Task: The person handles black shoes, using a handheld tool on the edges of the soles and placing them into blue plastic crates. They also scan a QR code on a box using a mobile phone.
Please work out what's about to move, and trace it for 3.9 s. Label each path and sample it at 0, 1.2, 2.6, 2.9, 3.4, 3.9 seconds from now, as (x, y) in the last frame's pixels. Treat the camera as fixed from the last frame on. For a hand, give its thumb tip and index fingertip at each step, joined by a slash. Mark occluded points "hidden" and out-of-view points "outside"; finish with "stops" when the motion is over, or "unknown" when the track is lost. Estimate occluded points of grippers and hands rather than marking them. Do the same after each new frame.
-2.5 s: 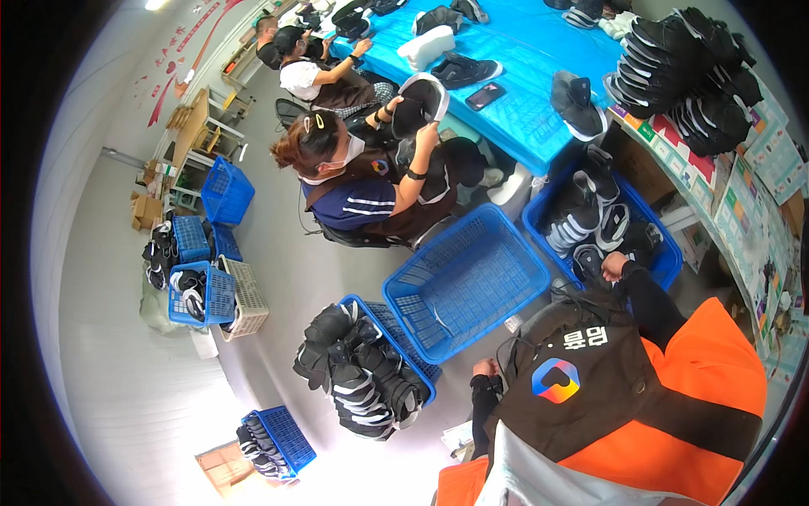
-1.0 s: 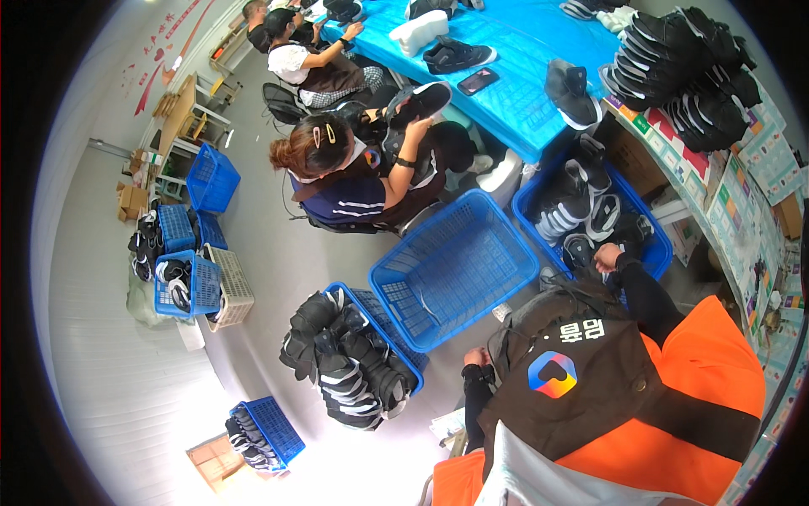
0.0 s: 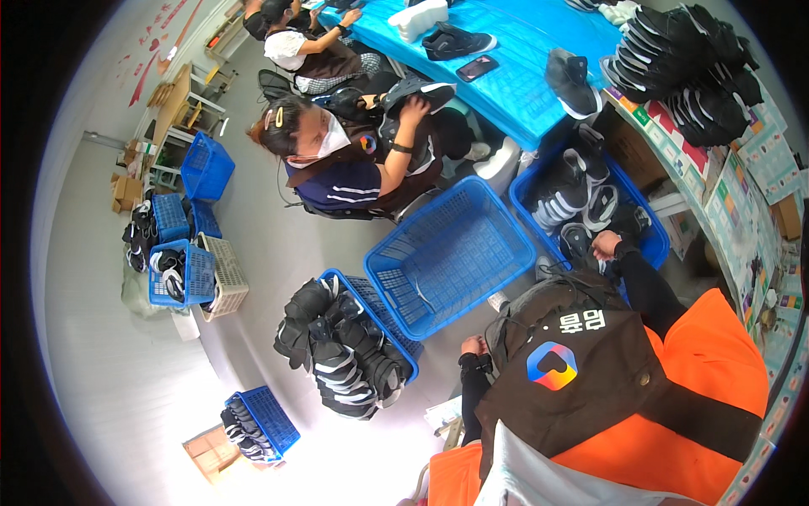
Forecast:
left hand: (477, 336)/(482, 334) (511, 334)/(511, 335) (529, 379)/(528, 379) (524, 375)/(525, 375) (526, 381)/(523, 375) (541, 337)/(542, 342)
right hand: (591, 244)/(594, 253) (684, 222)/(701, 188) (684, 287)/(682, 270) (675, 289)/(672, 275) (670, 287)/(668, 278) (687, 297)/(681, 287)

